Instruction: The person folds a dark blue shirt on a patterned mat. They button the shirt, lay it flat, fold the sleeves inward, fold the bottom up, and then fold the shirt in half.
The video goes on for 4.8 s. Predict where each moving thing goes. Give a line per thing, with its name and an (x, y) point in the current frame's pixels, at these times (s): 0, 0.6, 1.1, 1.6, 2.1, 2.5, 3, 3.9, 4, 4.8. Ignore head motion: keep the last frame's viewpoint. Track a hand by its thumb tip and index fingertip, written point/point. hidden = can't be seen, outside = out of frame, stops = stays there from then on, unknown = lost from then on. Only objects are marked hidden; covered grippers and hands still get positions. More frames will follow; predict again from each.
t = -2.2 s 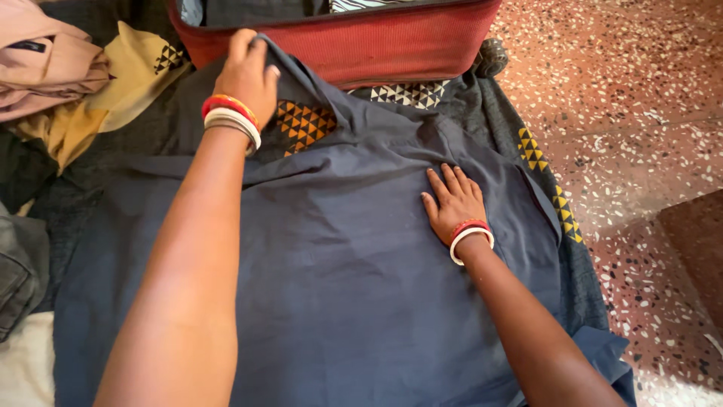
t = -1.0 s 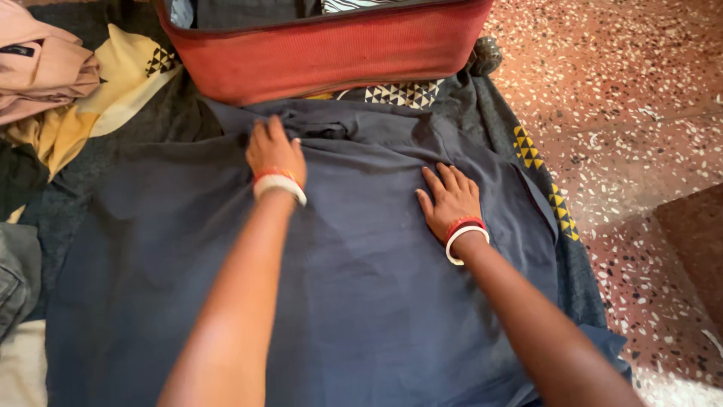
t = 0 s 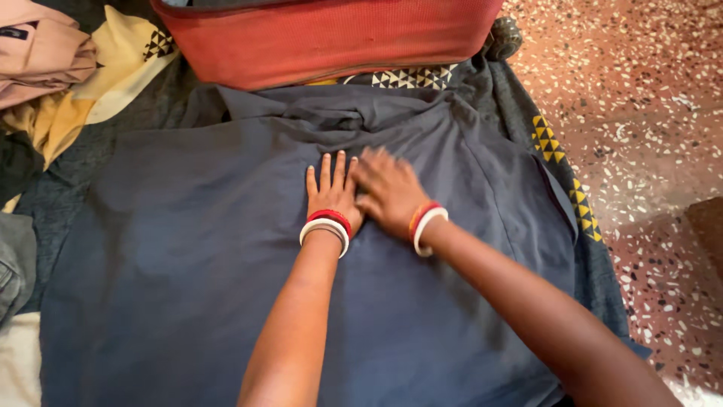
left hand: (371, 195)/(354, 155) (363, 171)/(351, 141) (355, 96)/(342, 78) (426, 194)/(424, 155) (323, 190)/(311, 156) (313, 198)/(308, 166) (241, 211)/(225, 179) (153, 182)/(124, 158) (186, 177)/(165, 147) (266, 248)/(253, 215)
right hand: (368, 195)/(363, 158) (467, 160)/(478, 134) (467, 160)/(476, 137) (468, 155)/(475, 133) (463, 157)/(475, 130) (320, 222)/(321, 185) (302, 220)/(309, 185) (267, 245)/(263, 211) (269, 245)/(265, 211) (276, 249)/(274, 212)

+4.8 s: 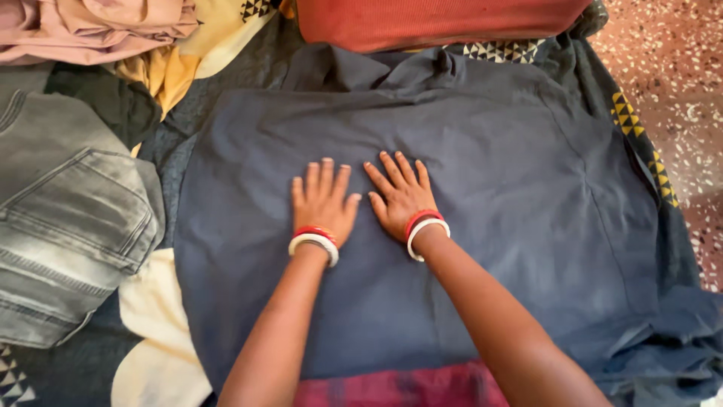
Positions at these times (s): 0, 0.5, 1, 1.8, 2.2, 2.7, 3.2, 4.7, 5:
dark blue shirt: (429, 220) (411, 224) (410, 232) (412, 247) (414, 247) (409, 240) (411, 241) (426, 252) (428, 252)
left hand: (356, 196)/(343, 165) (243, 217)/(216, 193) (318, 271)/(303, 241) (224, 329)/(195, 303) (223, 327)/(190, 303) (291, 305)/(267, 276) (296, 310)/(267, 280) (406, 344)/(392, 297) (409, 349)/(392, 300)
right hand: (371, 196)/(368, 162) (446, 194)/(455, 164) (342, 275)/(344, 237) outside (303, 385)/(296, 334) (342, 331)/(346, 289) (515, 280)/(553, 264) (585, 300)/(618, 278) (587, 297)/(624, 280)

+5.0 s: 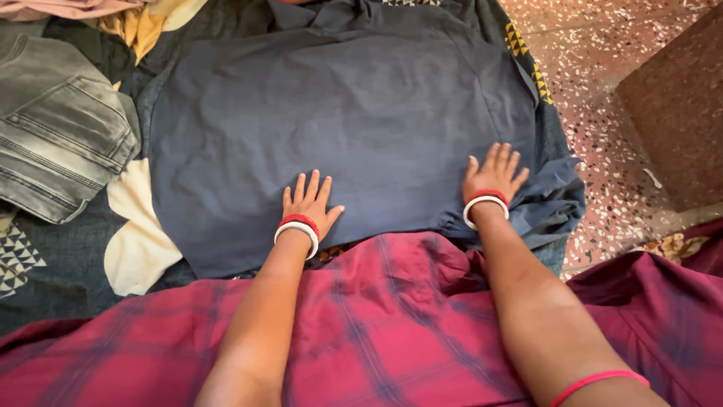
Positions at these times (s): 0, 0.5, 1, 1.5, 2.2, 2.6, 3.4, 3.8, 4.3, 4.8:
dark blue shirt: (350, 138) (345, 135) (352, 135) (344, 137) (354, 131) (353, 129) (364, 135) (361, 134) (365, 130) (349, 134)
left hand: (340, 208)/(326, 176) (359, 193)/(346, 163) (411, 158)/(400, 126) (426, 145)/(414, 113) (426, 145)/(412, 114) (420, 160)/(408, 128) (450, 219)/(444, 216) (453, 224)/(450, 221) (405, 191)/(392, 155) (361, 193)/(351, 178)
right hand: (472, 162)/(499, 148) (419, 151)/(430, 128) (489, 123)/(509, 109) (516, 63)/(519, 70) (457, 82)/(478, 64) (465, 118)/(486, 100) (536, 151)/(548, 140) (543, 160)/(548, 149) (468, 149)/(489, 130) (403, 159)/(413, 130)

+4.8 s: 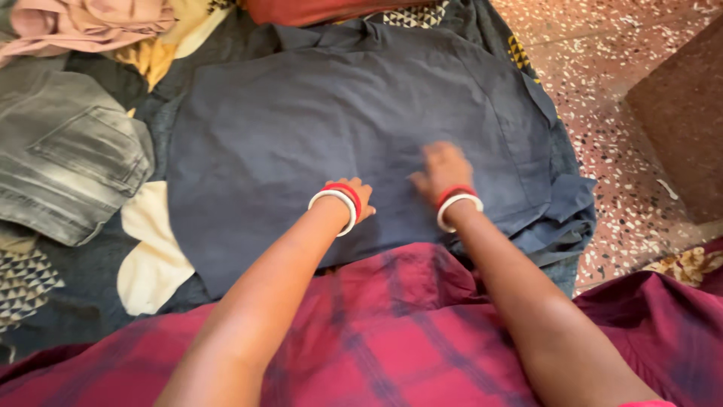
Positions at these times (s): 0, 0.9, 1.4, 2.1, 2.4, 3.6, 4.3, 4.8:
dark blue shirt: (361, 153) (349, 152) (353, 152) (363, 140) (358, 134) (360, 147) stops
left hand: (372, 211)/(362, 196) (270, 259)/(274, 247) (221, 270)/(217, 274) (336, 180)/(319, 156) (268, 179)/(244, 164) (240, 211)/(204, 205) (342, 201)/(330, 177) (355, 206)/(333, 180)
right hand: (415, 178)/(425, 150) (349, 266)/(346, 248) (345, 255)/(350, 248) (362, 181)/(364, 149) (314, 225)/(300, 191) (361, 182)/(378, 157) (435, 170)/(454, 142) (471, 176)/(475, 160)

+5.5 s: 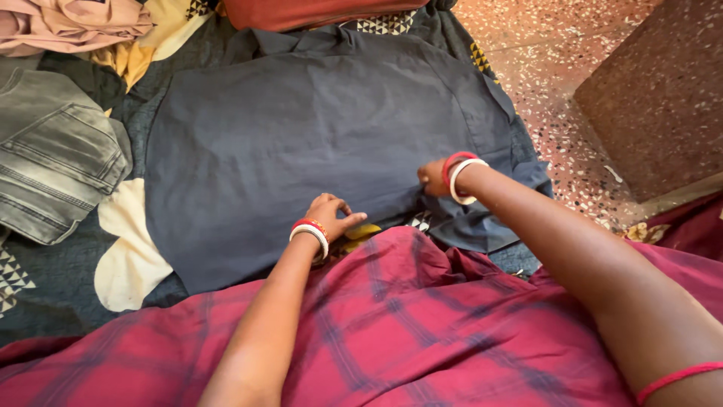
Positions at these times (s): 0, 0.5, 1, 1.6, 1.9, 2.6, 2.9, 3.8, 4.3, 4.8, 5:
dark blue shirt: (333, 141) (337, 137) (331, 132) (335, 124) (337, 119) (329, 120) (329, 118) (328, 116) (317, 113) (316, 121) (314, 123)
left hand: (361, 219)/(346, 217) (308, 202)/(303, 201) (269, 192)/(268, 188) (246, 177)/(244, 177) (243, 179)/(241, 177) (237, 181)/(238, 179) (226, 187)/(229, 182) (181, 201)/(167, 199) (268, 187)/(251, 167) (228, 189)/(196, 180) (301, 180)/(284, 160)
right hand: (430, 191)/(425, 184) (434, 197)/(437, 178) (436, 125)/(431, 122) (422, 108)/(419, 109) (410, 114)/(412, 111) (347, 171)/(342, 145) (336, 166)/(333, 150) (309, 149)/(307, 148) (285, 194)/(283, 164) (308, 187)/(310, 158) (312, 184)/(312, 157)

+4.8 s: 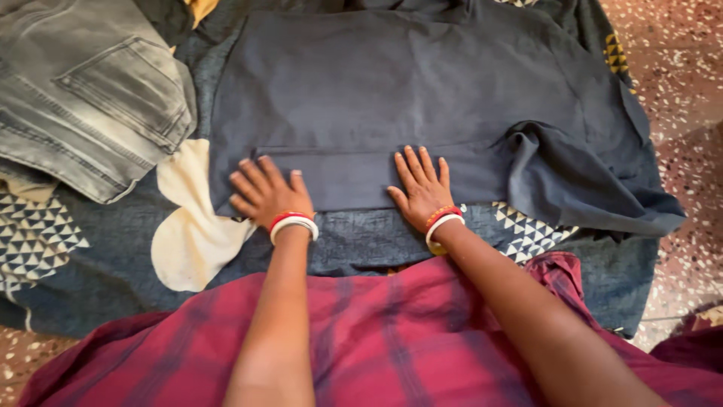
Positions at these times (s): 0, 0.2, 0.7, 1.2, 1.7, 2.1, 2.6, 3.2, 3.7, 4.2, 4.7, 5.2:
dark blue shirt: (418, 111) (414, 111) (425, 122) (422, 119) (452, 138) (425, 129) (420, 129) (418, 129) (430, 124) (443, 123) (430, 124) (407, 125)
left hand: (297, 172)/(262, 155) (383, 177)/(367, 150) (401, 194)/(381, 158) (413, 203)/(393, 164) (458, 220)/(445, 184) (467, 217)/(456, 179) (503, 193)/(491, 152) (504, 192)/(490, 151) (504, 189)/(485, 149) (504, 188)/(484, 148) (502, 191)/(482, 150) (498, 193)/(476, 151)
right hand: (390, 189)/(400, 154) (396, 186)/(402, 153) (445, 185)/(459, 152) (618, 209)/(625, 196) (637, 82)/(642, 54) (599, 164)/(600, 150) (575, 159)/(590, 138) (590, 179)/(589, 158) (598, 141)/(614, 139) (528, 190)/(537, 170) (582, 180)/(607, 152) (596, 127)/(608, 113)

